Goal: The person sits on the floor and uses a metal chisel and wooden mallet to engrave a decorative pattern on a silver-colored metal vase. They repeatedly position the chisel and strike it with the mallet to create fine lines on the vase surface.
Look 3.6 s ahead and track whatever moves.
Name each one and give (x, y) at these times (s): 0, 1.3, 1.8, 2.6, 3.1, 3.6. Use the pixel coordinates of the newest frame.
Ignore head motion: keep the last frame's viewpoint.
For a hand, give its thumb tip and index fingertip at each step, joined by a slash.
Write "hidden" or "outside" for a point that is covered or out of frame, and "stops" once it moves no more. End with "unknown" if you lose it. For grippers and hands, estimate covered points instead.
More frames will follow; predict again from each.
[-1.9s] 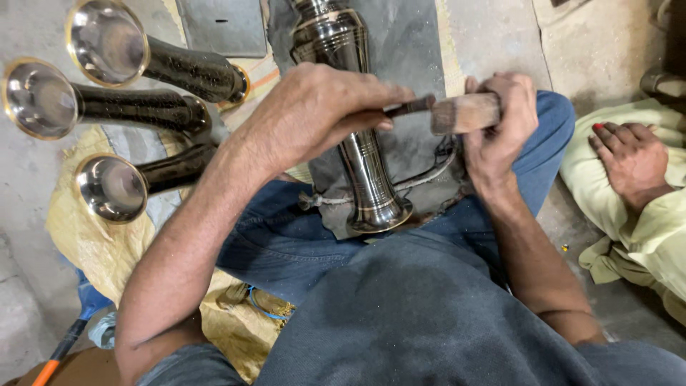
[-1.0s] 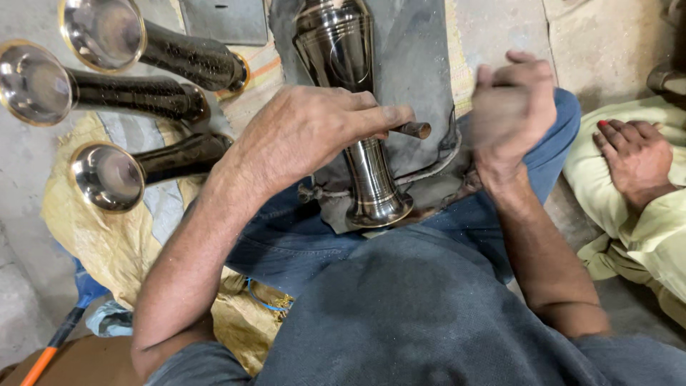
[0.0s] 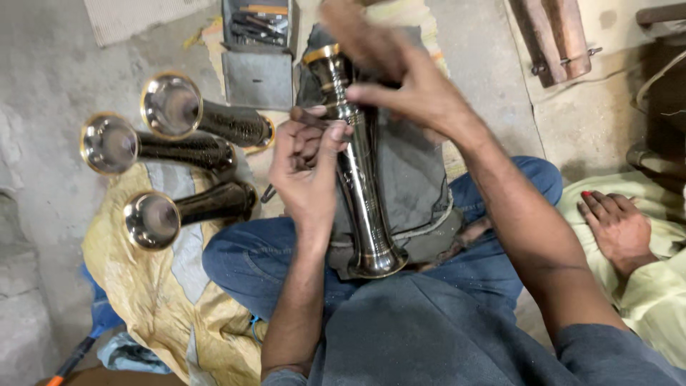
metal chisel: (319, 121) (305, 132) (312, 115) (382, 102) (391, 122) (382, 124)
wooden mallet: (370, 45) hidden hidden (482, 74) (476, 118) (450, 113)
left hand: (333, 129)/(315, 110) (322, 128)/(300, 127) (331, 124)/(313, 117) (375, 128)/(379, 90) (381, 143)/(392, 108) (369, 149)/(379, 115)

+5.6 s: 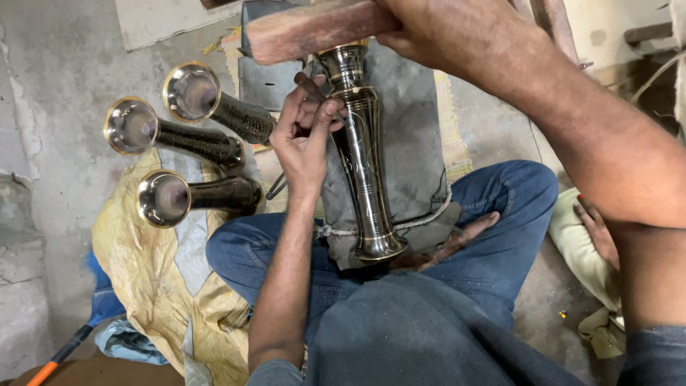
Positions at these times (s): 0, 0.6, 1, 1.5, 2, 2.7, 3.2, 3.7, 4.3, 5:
metal chisel: (316, 93) (318, 86) (326, 97) (343, 94) (368, 102) (320, 98) (285, 96) (381, 87) (403, 99) (356, 91)
wooden mallet: hidden hidden hidden (377, 34) (460, 76) (429, 136) (348, 52) (428, 46) (450, 100) (427, 26)
left hand: (332, 104)/(317, 77) (336, 103)/(321, 77) (340, 112)/(324, 87) (348, 112)/(341, 86) (362, 128)/(363, 97) (363, 147)/(386, 125) (299, 101)/(287, 79) (380, 109)/(378, 76) (394, 122)/(405, 90) (365, 111)/(353, 79)

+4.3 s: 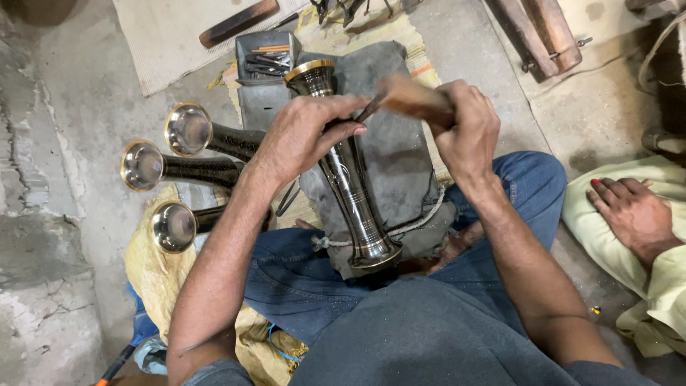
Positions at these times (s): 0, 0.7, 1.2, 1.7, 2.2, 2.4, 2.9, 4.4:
metal chisel: (368, 110) (325, 109) (304, 121) (310, 125) (316, 129) (321, 117) (331, 113) (391, 128)
wooden mallet: (423, 102) (380, 38) (324, 71) (330, 81) (353, 60) (354, 45) (390, 63) (460, 127)
left hand: (363, 133)/(368, 101) (336, 125)/(321, 97) (323, 129)/(304, 115) (324, 127)/(306, 120) (336, 121)/(319, 117) (338, 121)/(319, 110) (351, 114)/(336, 98) (380, 146)/(395, 122)
right hand: (430, 103)/(447, 94) (390, 69)/(399, 48) (351, 52)/(338, 30) (356, 55)/(350, 40) (383, 46)/(376, 30) (378, 56)/(382, 30) (417, 66)/(422, 47) (433, 138)/(448, 132)

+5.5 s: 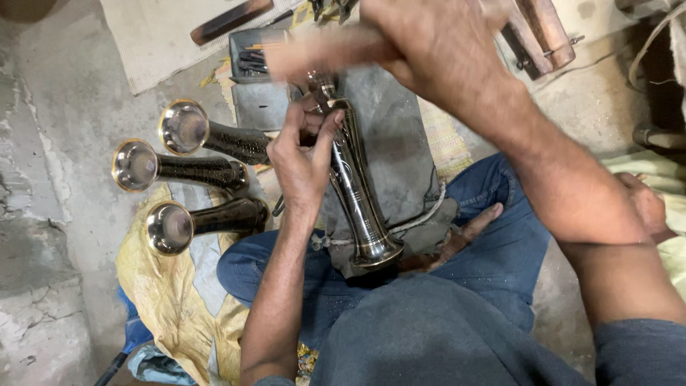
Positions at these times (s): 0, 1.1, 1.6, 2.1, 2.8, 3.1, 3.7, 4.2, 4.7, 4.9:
metal chisel: (320, 103) (373, 100) (363, 99) (317, 99) (303, 103) (298, 126) (260, 161) (282, 129) (285, 125) (284, 123)
wooden mallet: (348, 48) (461, 95) (445, 74) (370, 51) (309, 47) (316, 77) (309, 95) (345, 54) (284, 70) (279, 67)
left hand: (335, 116)/(319, 99) (365, 126)/(377, 97) (358, 120)/(362, 88) (335, 109)/(320, 84) (323, 119)/(301, 102) (318, 126)/(299, 123) (269, 156)/(258, 155) (296, 131)/(282, 122) (305, 125)/(288, 125) (306, 123)/(287, 123)
right hand: (381, 50)/(378, 25) (428, 102)/(449, 85) (424, 101)/(434, 86) (393, 52)/(386, 24) (358, 36)/(342, 20) (333, 44)/(328, 30) (312, 138)/(319, 37) (352, 99)/(356, 35) (314, 39)/(297, 25) (299, 33)/(286, 21)

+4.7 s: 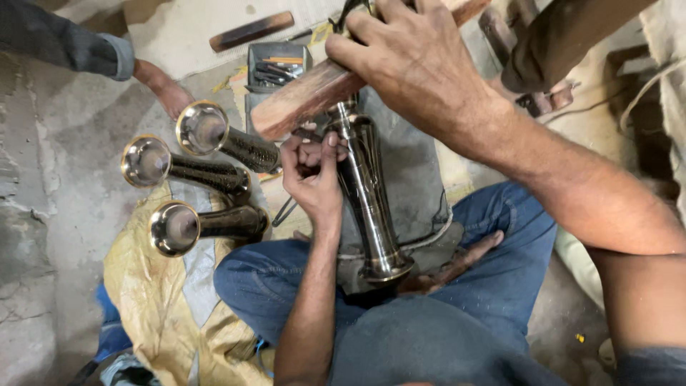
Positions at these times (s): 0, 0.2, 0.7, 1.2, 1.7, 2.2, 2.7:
metal chisel: (311, 137) (311, 136) (316, 132) (348, 131) (384, 130) (379, 130) (334, 126)
wooden mallet: (327, 86) (323, 83) (333, 83) (383, 83) (439, 124) (451, 110) (379, 80)
left hand: (331, 140)/(313, 138) (332, 137)/(313, 136) (333, 136)/(318, 133) (356, 134)/(343, 112) (373, 148)/(382, 122) (370, 153)/(384, 124) (351, 136)/(339, 110)
right hand: (360, 60)/(346, 46) (347, 53)/(337, 41) (360, 63)/(341, 43) (409, 88)/(406, 48) (440, 135)/(457, 117) (445, 129)/(458, 110) (416, 86)/(407, 48)

